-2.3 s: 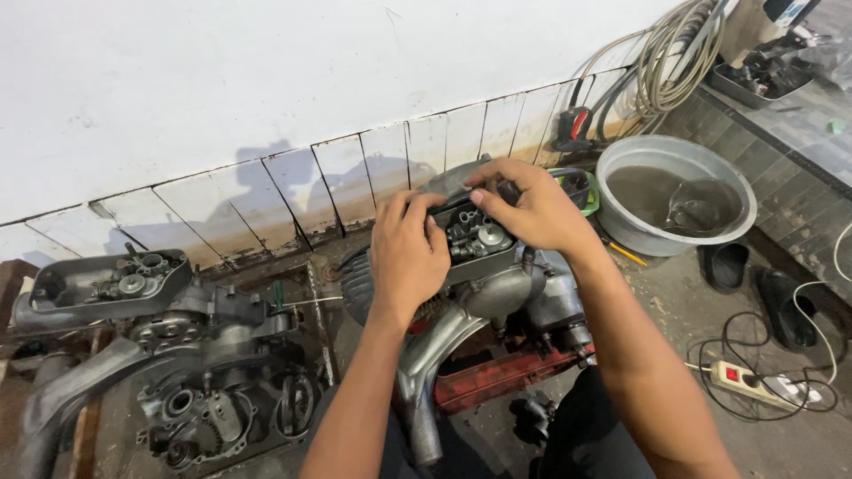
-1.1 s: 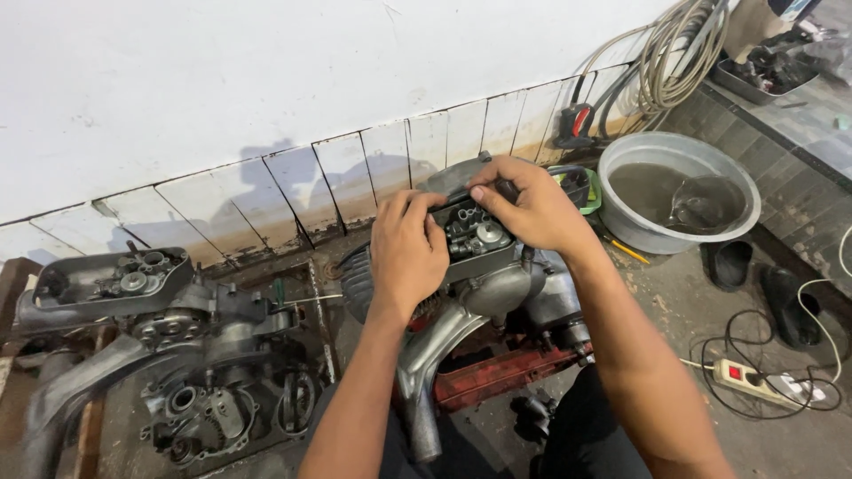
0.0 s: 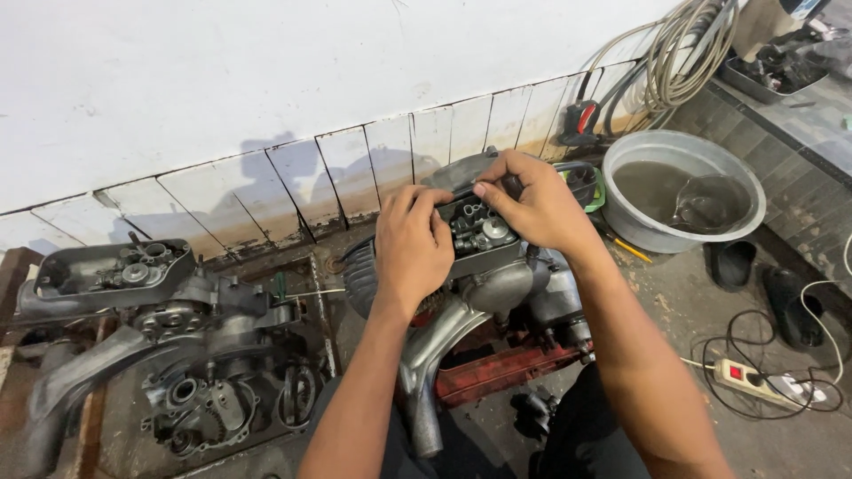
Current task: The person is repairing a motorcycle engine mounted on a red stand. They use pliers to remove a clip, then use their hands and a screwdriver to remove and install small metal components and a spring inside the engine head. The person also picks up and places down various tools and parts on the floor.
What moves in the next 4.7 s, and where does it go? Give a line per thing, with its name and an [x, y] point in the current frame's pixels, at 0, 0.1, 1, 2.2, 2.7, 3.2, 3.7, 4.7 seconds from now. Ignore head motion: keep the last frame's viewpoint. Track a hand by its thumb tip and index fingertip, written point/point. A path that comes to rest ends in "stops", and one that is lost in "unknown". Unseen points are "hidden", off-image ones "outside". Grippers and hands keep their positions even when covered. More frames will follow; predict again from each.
orange-handled pliers: hidden hidden hidden [635, 441] [635, 441] [635, 441] [653, 397] [677, 366]
small grey metal carburetor: [534, 412] [534, 412] [534, 412] [534, 412] [534, 412] [570, 432] [560, 416] [580, 413]
left hand: [431, 210]/[450, 200] [432, 212]/[451, 200] [431, 213]/[450, 200] [471, 235]/[469, 232] [492, 321]/[497, 312] [568, 445]/[563, 434] [552, 431]/[562, 402] [582, 436]/[570, 397]
right hand: [482, 192]/[484, 186] [480, 192]/[484, 185] [486, 190]/[479, 181] [602, 262]/[588, 266] [549, 384]/[544, 383] [617, 413]/[616, 407] [610, 425]/[636, 413] [631, 385]/[633, 377]

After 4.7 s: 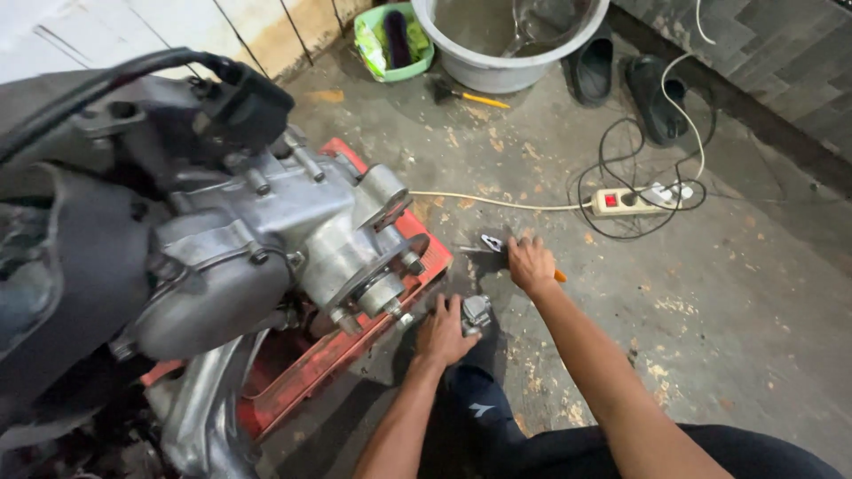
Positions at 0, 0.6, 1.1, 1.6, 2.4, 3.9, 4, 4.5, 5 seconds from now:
orange-handled pliers: [524, 261] [550, 366] hidden hidden hidden hidden hidden hidden hidden
green-handled screwdriver: [498, 254] [517, 283] [489, 429] outside hidden hidden hidden hidden hidden
small grey metal carburetor: [471, 314] [478, 338] outside outside hidden hidden hidden hidden hidden
left hand: [476, 340]/[456, 304] [478, 370]/[462, 327] outside/[331, 470] outside unknown
right hand: [517, 257]/[517, 247] [531, 286]/[527, 267] [521, 407]/[533, 373] outside unknown

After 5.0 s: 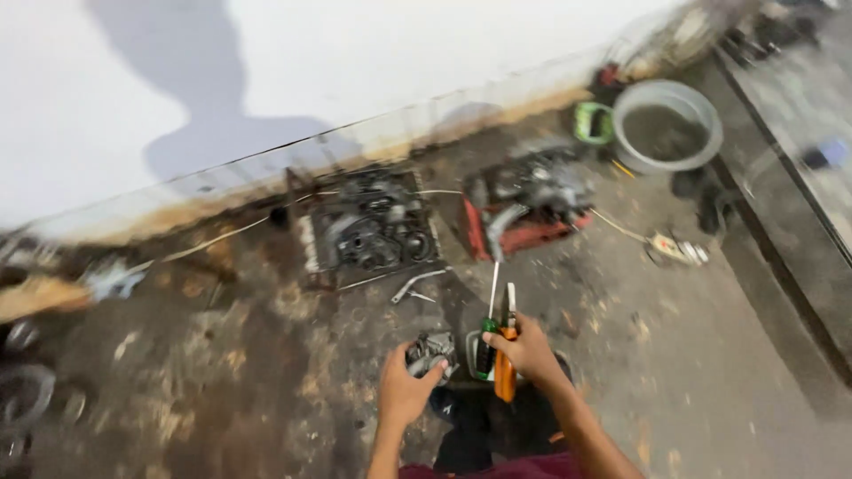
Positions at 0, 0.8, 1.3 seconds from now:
orange-handled pliers: [507, 346] [572, 369] [498, 353]
green-handled screwdriver: [489, 325] [560, 345] [479, 332]
small grey metal carburetor: [431, 354] [494, 344] [405, 359]
left hand: [441, 366]/[414, 347] [506, 357]/[477, 322] [415, 374]/[387, 346]
right hand: [493, 340]/[498, 326] [549, 355]/[567, 353] [479, 347]/[488, 339]

